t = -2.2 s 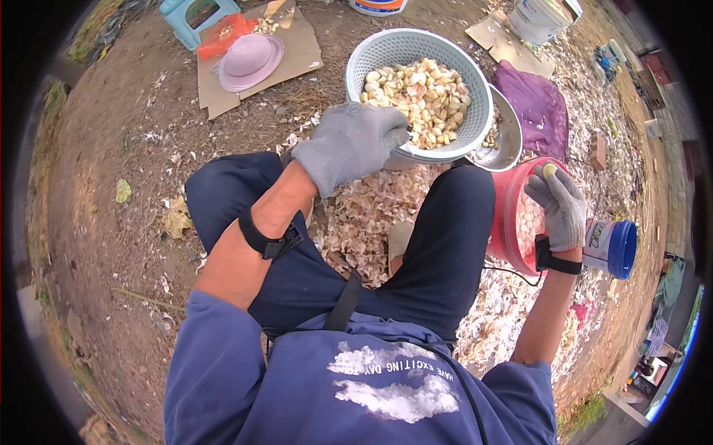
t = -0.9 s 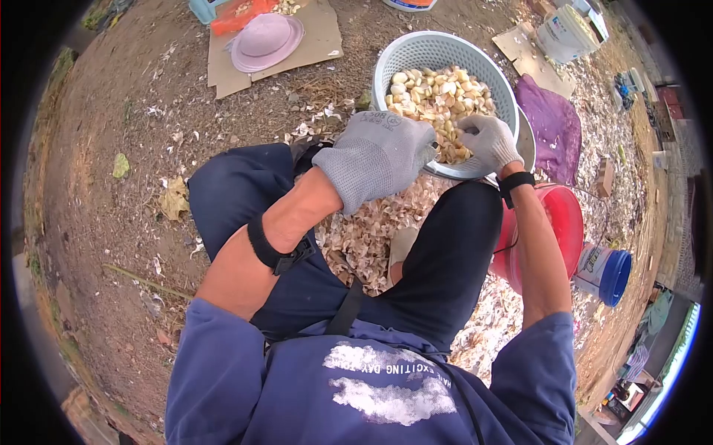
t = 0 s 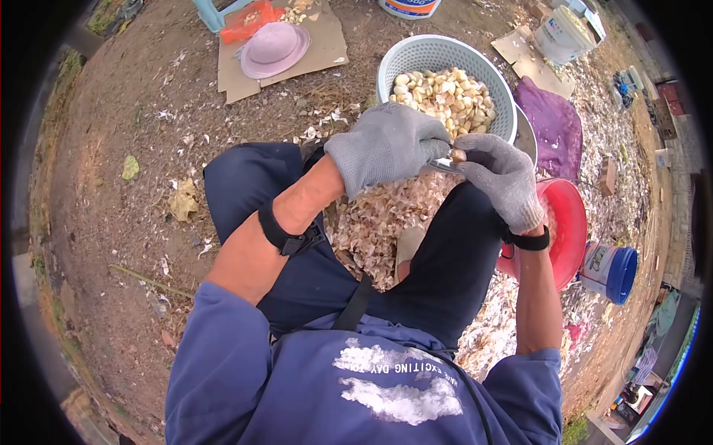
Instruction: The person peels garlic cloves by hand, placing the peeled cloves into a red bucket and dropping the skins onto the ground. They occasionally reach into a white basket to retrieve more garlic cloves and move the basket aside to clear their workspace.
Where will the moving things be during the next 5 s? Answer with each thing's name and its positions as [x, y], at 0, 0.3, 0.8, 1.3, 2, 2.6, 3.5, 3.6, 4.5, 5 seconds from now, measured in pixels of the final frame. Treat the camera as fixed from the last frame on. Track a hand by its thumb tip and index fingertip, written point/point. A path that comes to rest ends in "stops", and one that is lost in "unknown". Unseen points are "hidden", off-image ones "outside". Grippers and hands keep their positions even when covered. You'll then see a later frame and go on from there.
small knife: [442, 162] [439, 166] [445, 147] [442, 151] [436, 157] [448, 152] [434, 162] [437, 160] [441, 156] [439, 172]
garlic clove: [458, 156] [455, 159] [455, 148] [461, 145] [451, 153] [459, 152] [458, 152] [458, 153] [448, 163] [449, 173]
left hand: [444, 150]/[439, 143] [436, 157]/[435, 148] [436, 154]/[436, 137] [428, 126]/[423, 116] [435, 147]/[434, 140] [443, 164]/[443, 146] [438, 149]/[437, 140] [438, 150]/[436, 141] [433, 164]/[429, 151] [432, 168]/[435, 165]
right hand: [462, 163]/[460, 144] [458, 166]/[456, 149] [458, 159]/[457, 140] [471, 150]/[463, 136] [455, 160]/[453, 140] [469, 154]/[460, 146] [473, 157]/[460, 144] [471, 156]/[459, 144] [448, 173]/[450, 148] [450, 181]/[449, 155]

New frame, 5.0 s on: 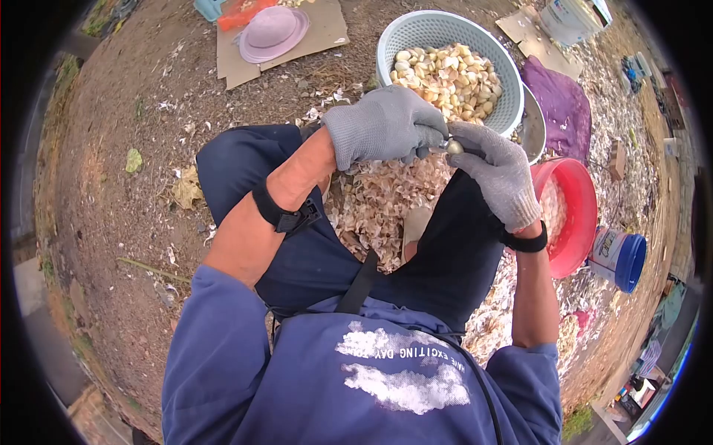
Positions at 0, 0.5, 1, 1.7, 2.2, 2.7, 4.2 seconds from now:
small knife: [442, 146] [447, 143] [448, 135] [433, 125] [450, 167] [457, 154] hidden
garlic clove: [453, 147] [459, 146] [465, 136] [507, 135] [522, 152] [469, 154] hidden
left hand: [434, 142]/[438, 139] [442, 137]/[444, 137] [439, 131]/[441, 125] [417, 116]/[418, 109] [430, 160]/[428, 153] [447, 150]/[447, 138] [412, 176]/[401, 170]
right hand: [455, 155]/[453, 128] [463, 156]/[459, 130] [470, 139]/[465, 126] [525, 137]/[506, 122] [543, 156]/[523, 143] [487, 149]/[474, 142] [521, 135]/[519, 122]

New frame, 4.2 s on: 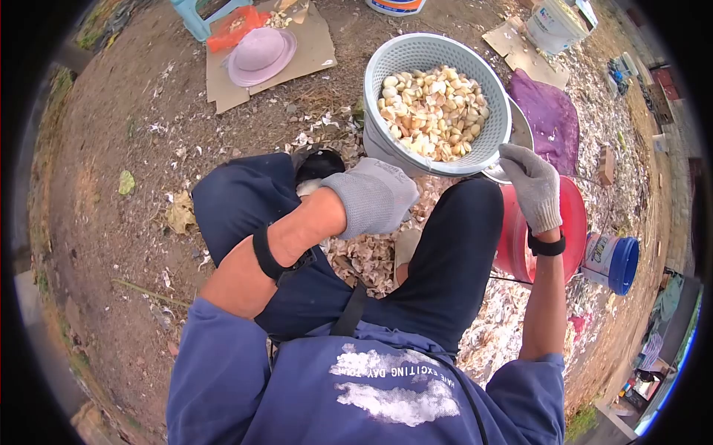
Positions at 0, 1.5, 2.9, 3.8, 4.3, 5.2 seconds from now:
small knife: hidden hidden [447, 162] [434, 172] stops
garlic clove: hidden [444, 141] [461, 159] [458, 155] [453, 163] [450, 165]
left hand: [400, 211]/[390, 204] [426, 147]/[420, 141] [436, 156]/[441, 162] [433, 159]/[430, 148] [434, 164]/[434, 159] [432, 167]/[431, 160]
right hand: [508, 162]/[506, 148] [454, 147]/[449, 134] [466, 168]/[465, 153] [465, 158]/[456, 149] [465, 169]/[449, 153] [451, 173]/[447, 155]

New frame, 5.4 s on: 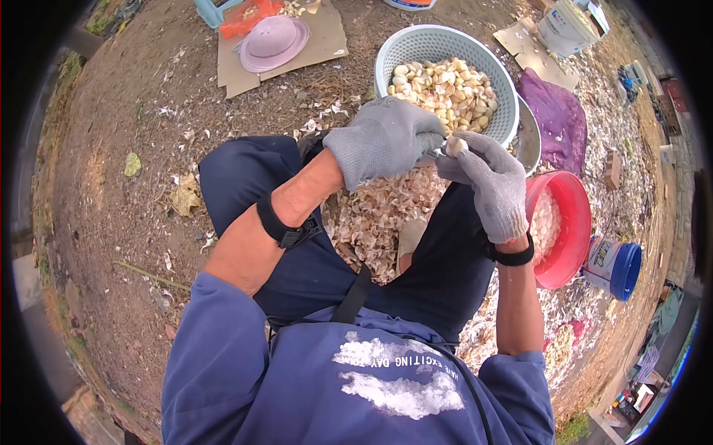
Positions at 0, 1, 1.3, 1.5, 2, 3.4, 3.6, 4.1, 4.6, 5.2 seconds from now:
small knife: [437, 151] [447, 156] [444, 157] [440, 158] [446, 155] hidden hidden hidden hidden [450, 124]
garlic clove: hidden hidden hidden hidden hidden hidden hidden hidden [473, 115] [459, 129]
left hand: [438, 142]/[435, 136] [438, 146]/[435, 141] [439, 150]/[437, 146] [439, 146]/[436, 142] [441, 154]/[439, 148] [413, 196]/[406, 186] [413, 192]/[401, 182] [405, 181]/[400, 179] [429, 143]/[423, 139] [447, 135]/[440, 123]
right hand: [462, 149]/[456, 137] [468, 145]/[460, 140] [471, 149]/[461, 141] [473, 152]/[459, 140] [454, 161]/[452, 140] [543, 171]/[544, 155] [505, 126]/[500, 115] [483, 123]/[484, 121] [477, 121]/[479, 110] [468, 139]/[468, 123]

